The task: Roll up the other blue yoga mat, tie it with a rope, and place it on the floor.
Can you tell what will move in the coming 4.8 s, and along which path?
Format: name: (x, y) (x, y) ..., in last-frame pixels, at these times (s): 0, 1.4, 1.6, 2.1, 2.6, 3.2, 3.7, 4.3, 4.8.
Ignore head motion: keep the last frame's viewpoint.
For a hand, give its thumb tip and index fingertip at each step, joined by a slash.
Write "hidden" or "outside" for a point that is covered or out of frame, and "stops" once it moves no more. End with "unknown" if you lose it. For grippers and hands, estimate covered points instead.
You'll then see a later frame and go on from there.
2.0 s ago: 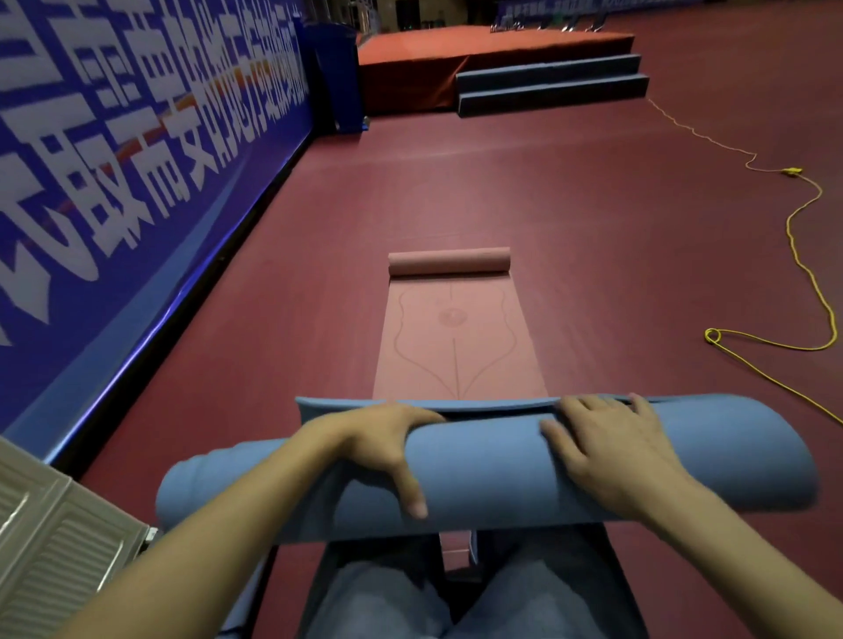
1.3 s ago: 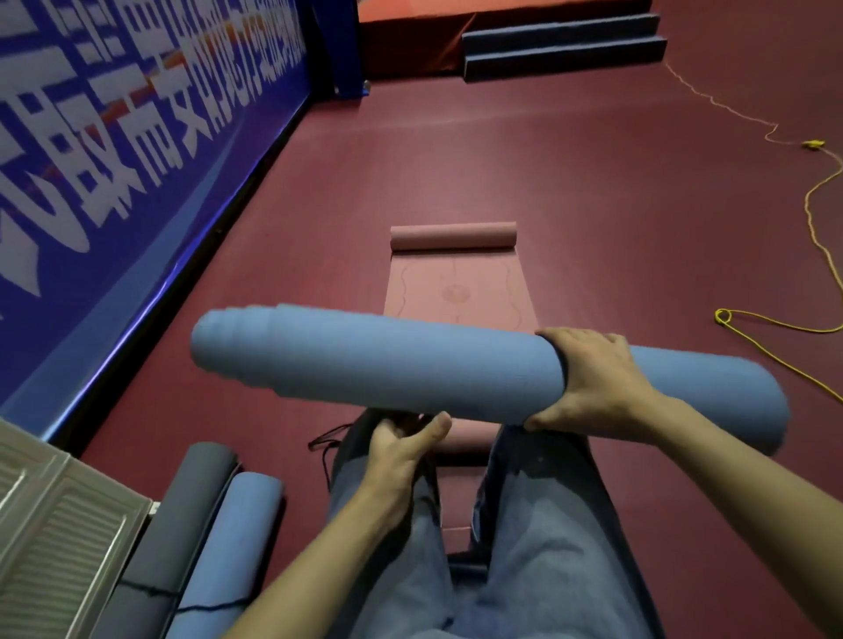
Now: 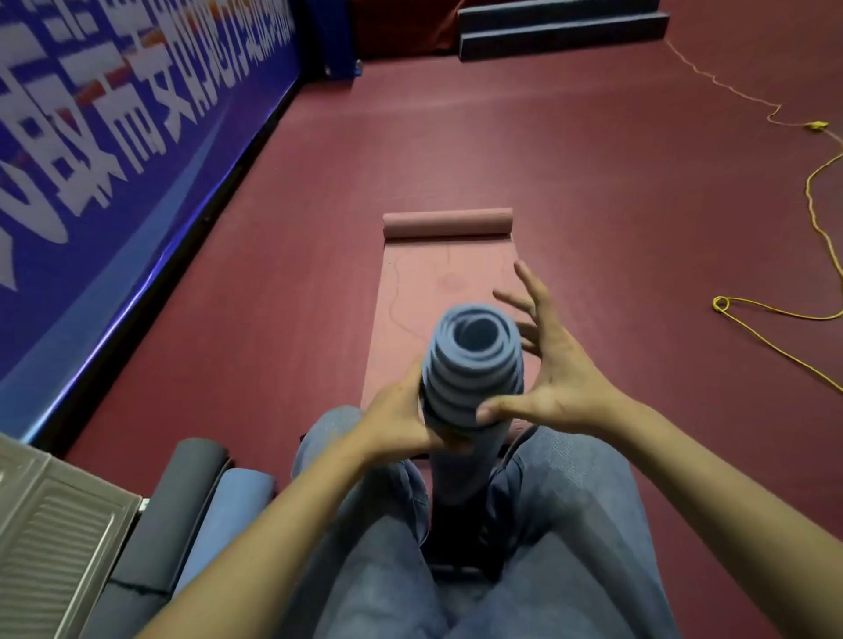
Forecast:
blue yoga mat: (470, 402) (465, 422) (461, 418) (463, 455) hidden hidden (444, 476) stops
black rope loop: (324, 444) (324, 444) (324, 444) (324, 444) (324, 444) (336, 437) (383, 319) (441, 399) (448, 458)
left hand: (468, 440)/(454, 359) (437, 369)/(435, 394) (419, 356)/(414, 384) (417, 379)/(421, 384) (331, 454)/(330, 458) (340, 438)/(338, 443) (353, 329)/(343, 332) (385, 523)/(388, 407) (414, 454)/(407, 413)
right hand: (476, 413)/(512, 266) (434, 398)/(463, 321) (450, 421)/(455, 334) (418, 409)/(433, 372) (429, 387)/(443, 397) (403, 376)/(411, 379) (400, 299)/(424, 324) (512, 519)/(496, 421) (482, 439)/(471, 396)

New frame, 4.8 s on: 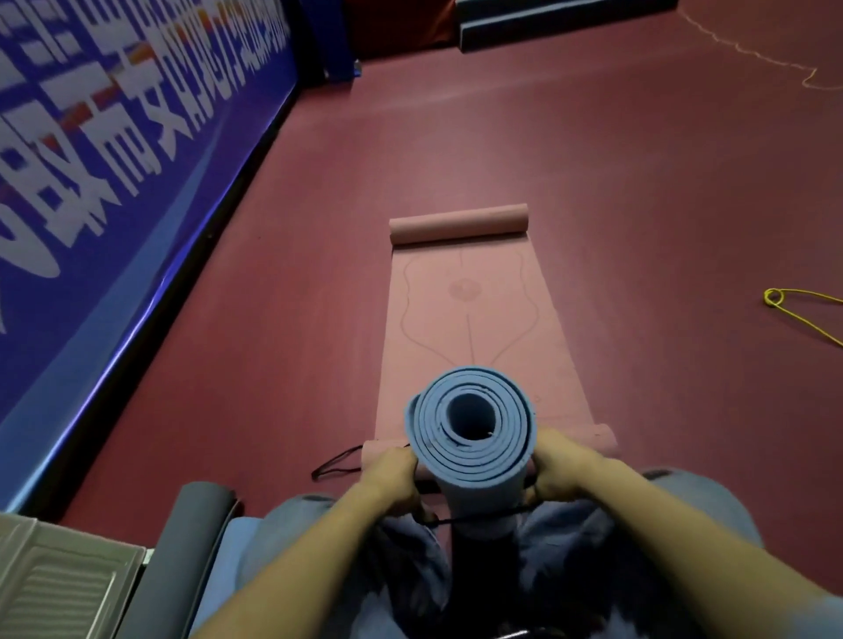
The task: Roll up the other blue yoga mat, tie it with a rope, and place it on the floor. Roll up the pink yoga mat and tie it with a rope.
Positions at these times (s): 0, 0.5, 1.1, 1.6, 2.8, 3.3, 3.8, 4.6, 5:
blue yoga mat: (474, 468) (455, 409) (150, 483) (145, 589) stops
black rope loop: (477, 516) hidden hidden outside stops
pink yoga mat: (469, 319) (469, 319) (469, 319) (469, 319) (461, 326) (453, 337) (495, 499) (491, 484) (491, 480)
left hand: (436, 522)/(425, 465) (488, 475)/(437, 418) (206, 493)/(153, 450) (294, 455)/(288, 436) (433, 439)/(440, 421) (369, 438)/(391, 378) outside outside outside
right hand: (518, 503)/(500, 445) (485, 498)/(479, 423) (392, 426)/(391, 356) (432, 433)/(437, 394) (491, 407)/(483, 372) (506, 457)/(504, 399) outside outside outside

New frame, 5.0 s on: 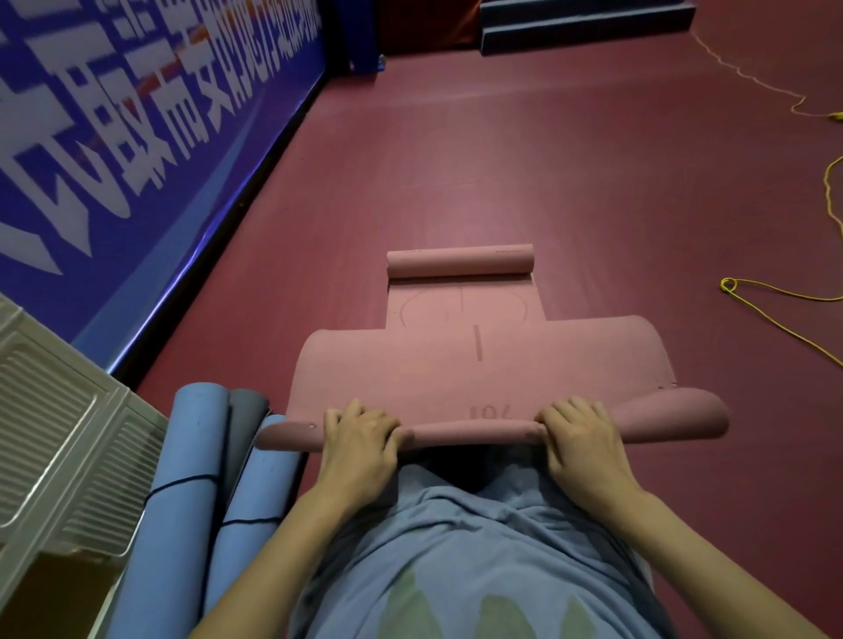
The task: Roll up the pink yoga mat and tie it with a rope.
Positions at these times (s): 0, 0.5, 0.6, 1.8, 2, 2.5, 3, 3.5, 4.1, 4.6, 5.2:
pink yoga mat: (477, 356) (477, 359) (477, 358) (475, 359) (476, 361) (475, 364) (476, 363) (474, 355) (472, 372) (470, 365) (470, 379)
left hand: (401, 423)/(393, 444) (405, 438)/(389, 447) (404, 435)/(391, 436) (415, 419)/(401, 423) (425, 441)/(402, 427) (420, 420)/(401, 415) (402, 440)/(408, 423) (422, 441)/(415, 403) (408, 462)/(418, 439) (418, 439)/(418, 405) (412, 452)/(422, 424)
right hand: (546, 429)/(547, 437) (531, 436)/(542, 437) (528, 457)/(543, 434) (525, 458)/(548, 433) (527, 435)/(546, 425) (524, 429)/(544, 415) (525, 428)/(545, 420) (513, 378)/(529, 387) (515, 452)/(542, 430) (511, 386)/(519, 392) (514, 465)/(529, 415)

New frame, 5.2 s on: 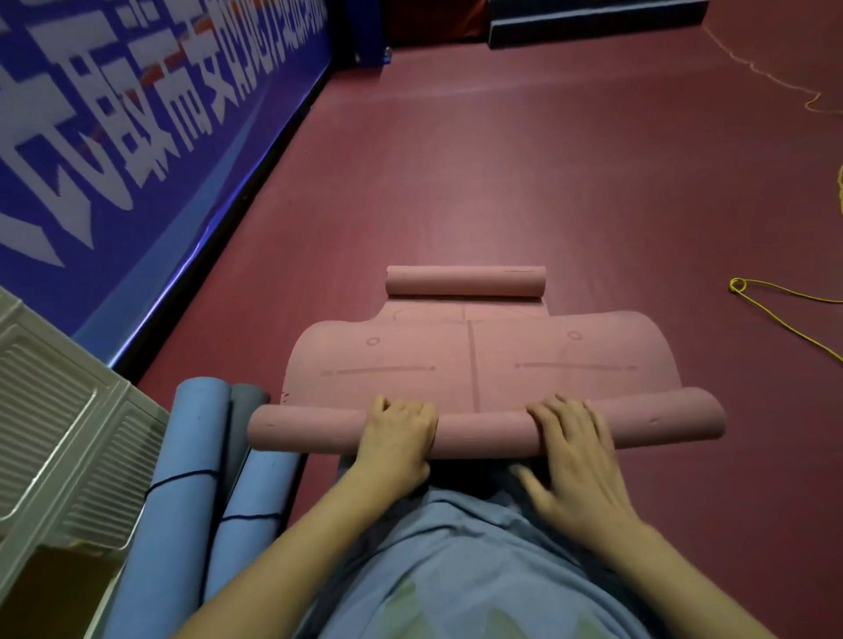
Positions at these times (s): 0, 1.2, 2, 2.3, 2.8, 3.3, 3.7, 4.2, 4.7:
pink yoga mat: (474, 379) (469, 365) (470, 368) (472, 353) (470, 385) (470, 371) (470, 359) (470, 378) (468, 361)
left hand: (413, 452)/(425, 424) (418, 421)/(432, 394) (434, 441)/(434, 384) (432, 399)/(440, 363) (431, 441)/(439, 405) (436, 434)/(433, 384) (425, 392)/(435, 362) (430, 425)/(432, 381) (430, 418)/(428, 363)
right hand: (518, 468)/(535, 417) (522, 431)/(530, 380) (510, 426)/(511, 372) (501, 412)/(512, 354) (510, 481)/(521, 398) (508, 430)/(502, 367) (494, 415)/(503, 350) (512, 449)/(507, 371) (496, 417)/(489, 341)

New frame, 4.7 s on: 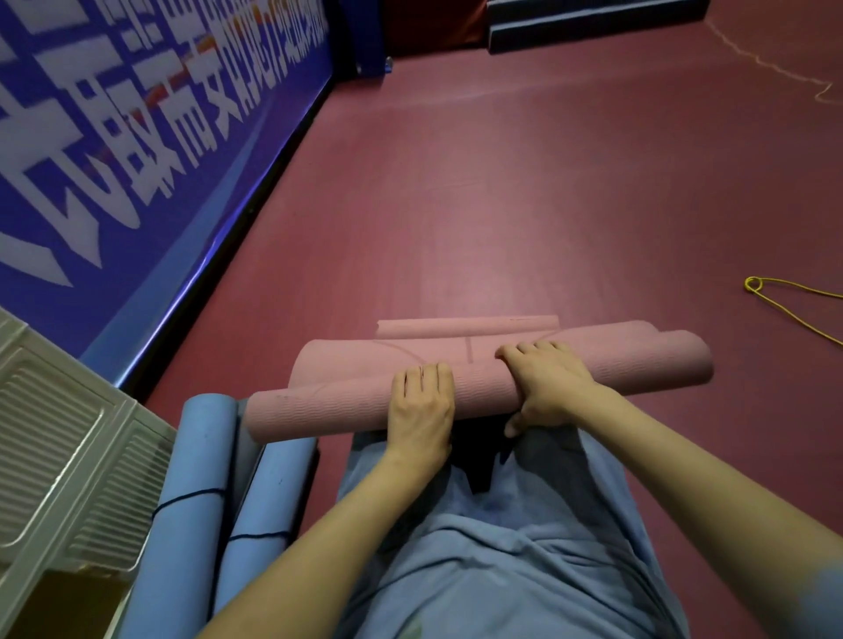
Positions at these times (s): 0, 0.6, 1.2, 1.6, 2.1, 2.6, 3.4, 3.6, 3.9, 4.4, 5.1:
pink yoga mat: (474, 377) (473, 407) (468, 369) (479, 432) (472, 392) (477, 413) (473, 379) (469, 408) (475, 427) (472, 380) (478, 389)
left hand: (436, 436)/(432, 379) (421, 475)/(426, 422) (425, 414)/(425, 363) (420, 501)/(426, 443) (438, 455)/(429, 396) (430, 478)/(425, 419) (438, 437)/(434, 360) (423, 477)/(426, 410) (429, 487)/(445, 390) (442, 446)/(449, 333) (432, 392)/(429, 356)
right hand: (504, 435)/(496, 355) (544, 475)/(537, 397) (525, 390)/(525, 343) (558, 529)/(544, 422) (529, 417)/(529, 352) (541, 476)/(541, 393) (517, 328)/(544, 344) (512, 404)/(554, 391) (540, 445)/(561, 410) (496, 345)/(526, 346) (526, 346)/(545, 367)

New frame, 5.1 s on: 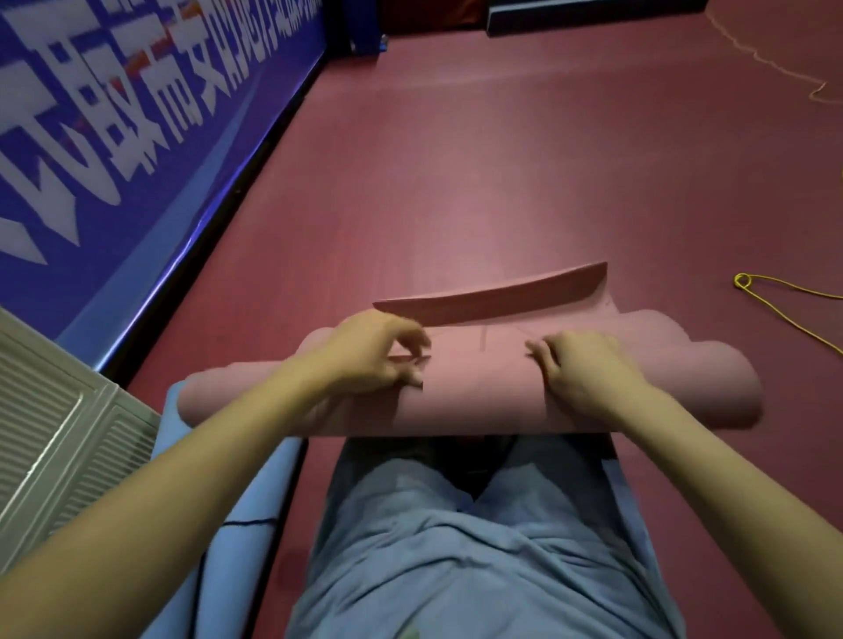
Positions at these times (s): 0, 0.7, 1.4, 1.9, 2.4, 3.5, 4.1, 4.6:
pink yoga mat: (477, 382) (486, 422) (472, 355) (504, 432) (504, 378) (504, 416) (507, 346) (417, 123)
left hand: (430, 385)/(427, 346) (422, 503)/(429, 425) (429, 413)/(421, 338) (430, 452)/(461, 374) (435, 449)/(443, 330) (427, 454)/(450, 373) (468, 391)/(436, 410) (477, 231)/(426, 197)
right hand: (527, 339)/(545, 361) (542, 398)/(567, 401) (513, 309)/(546, 324) (547, 368)/(560, 357) (552, 321)/(582, 341) (543, 339)/(581, 364) (515, 401)/(520, 306) (475, 247)/(510, 123)

